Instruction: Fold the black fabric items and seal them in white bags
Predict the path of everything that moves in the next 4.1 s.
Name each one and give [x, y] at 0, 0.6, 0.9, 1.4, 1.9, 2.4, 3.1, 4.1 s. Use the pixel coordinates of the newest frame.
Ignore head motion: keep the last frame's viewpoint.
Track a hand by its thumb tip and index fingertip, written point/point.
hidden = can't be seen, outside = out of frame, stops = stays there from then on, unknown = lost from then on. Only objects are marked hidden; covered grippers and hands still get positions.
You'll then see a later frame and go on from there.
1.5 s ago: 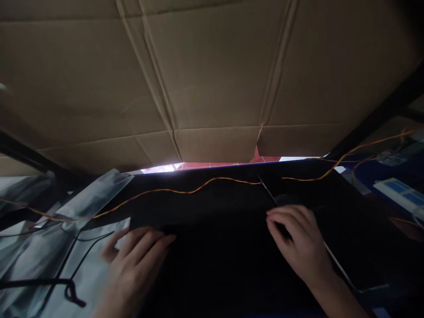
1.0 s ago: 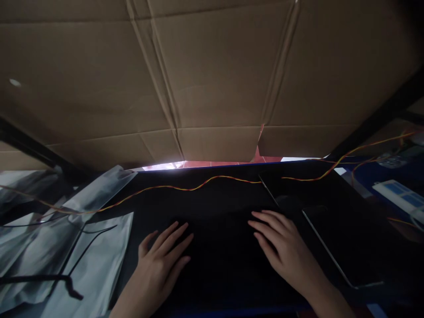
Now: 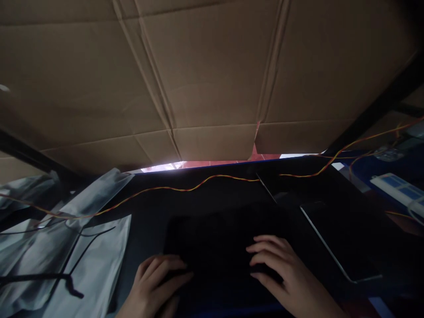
black fabric item: [217, 261] [219, 248] [216, 246] [227, 243] [228, 243] [221, 248] [222, 247] [209, 253]
left hand: [173, 286]/[197, 267] [174, 257]/[189, 238] [180, 253]/[193, 241] [181, 249]/[191, 238] [184, 255]/[194, 246] [187, 259]/[197, 249] [184, 264]/[194, 244] [183, 259]/[186, 245]
right hand: [255, 271]/[247, 266] [251, 241]/[249, 235] [244, 246]/[235, 243] [281, 231]/[286, 229] [287, 225]/[293, 231] [263, 234]/[255, 218] [260, 232]/[264, 230] [235, 237]/[224, 229]

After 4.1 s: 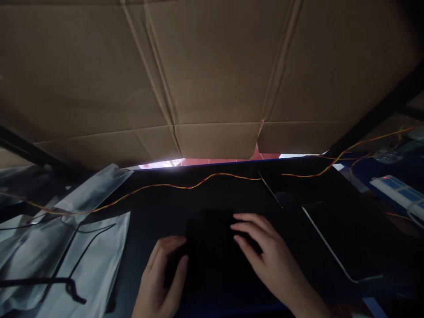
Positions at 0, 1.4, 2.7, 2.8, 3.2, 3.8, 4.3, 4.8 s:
black fabric item: [212, 252] [216, 253] [213, 257] [211, 257] [249, 264] [220, 266] hidden hidden
frosted white zip bag: [91, 265] [91, 265] [168, 266] [175, 266] [178, 275] [193, 281] [205, 273] [204, 276]
left hand: [185, 257]/[188, 243] [141, 254]/[141, 231] unknown
right hand: [238, 236]/[228, 228] [274, 236]/[259, 221] [199, 314]/[200, 248] outside/[199, 258] [254, 273]/[248, 256] [211, 303]/[192, 265] [197, 311]/[186, 284] [194, 299]/[175, 266]

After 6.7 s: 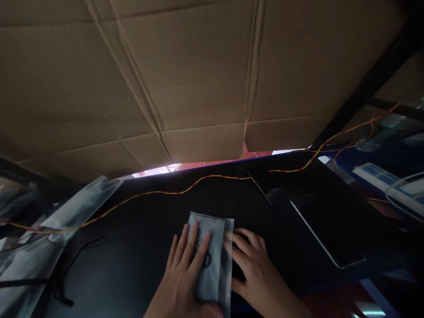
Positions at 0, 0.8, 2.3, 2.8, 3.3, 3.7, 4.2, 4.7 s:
frosted white zip bag: [209, 265] [209, 258] [214, 264] [209, 270] [213, 266] [216, 266] [216, 266] [216, 271]
left hand: outside/[209, 236] [215, 296]/[229, 296] unknown
right hand: [228, 274]/[215, 242] [239, 268]/[226, 255] [238, 270]/[228, 273] [252, 244]/[240, 244] [250, 232]/[242, 227] [244, 224]/[240, 228] [240, 231]/[242, 242] [239, 224]/[239, 233]

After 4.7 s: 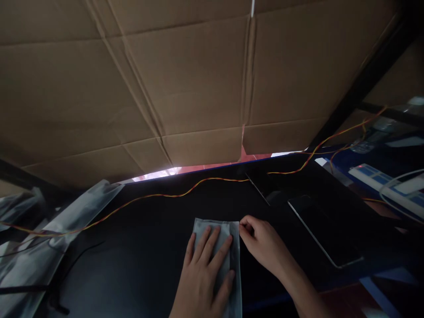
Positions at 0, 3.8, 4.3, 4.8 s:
frosted white zip bag: [215, 269] [93, 269] stops
right hand: [238, 225]/[238, 235] [244, 239]/[236, 241] stops

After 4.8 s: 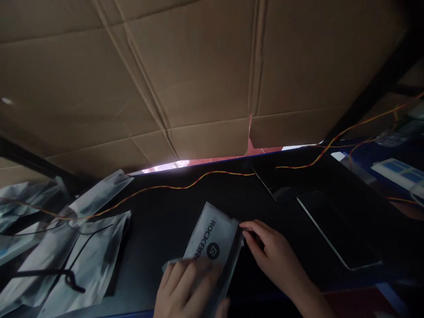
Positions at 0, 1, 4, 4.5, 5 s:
frosted white zip bag: [209, 256] [209, 257] [83, 244] stops
left hand: [218, 273]/[223, 251] [216, 246]/[222, 226] unknown
right hand: [246, 232]/[238, 231] [238, 226]/[238, 239] [238, 230]/[236, 241] [238, 231]/[237, 242] [240, 226]/[236, 231]

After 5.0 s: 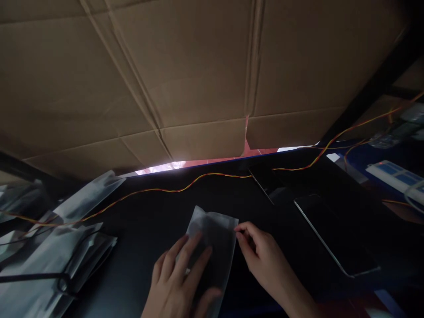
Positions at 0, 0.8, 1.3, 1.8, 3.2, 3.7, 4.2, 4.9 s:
frosted white zip bag with barcode label: [205, 261] [204, 246] [208, 270] [210, 264] [125, 241] [120, 248] stops
black fabric item: hidden hidden hidden hidden [242, 241] [231, 249] [227, 247] [223, 246]
left hand: [213, 284]/[214, 250] [209, 297]/[220, 293] unknown
right hand: [236, 232]/[233, 237] [233, 298]/[221, 295] [247, 229]/[237, 231] [244, 253]/[239, 254] [236, 260]/[237, 238] [256, 252]/[245, 240] [254, 247]/[255, 221] [254, 231]/[241, 216]

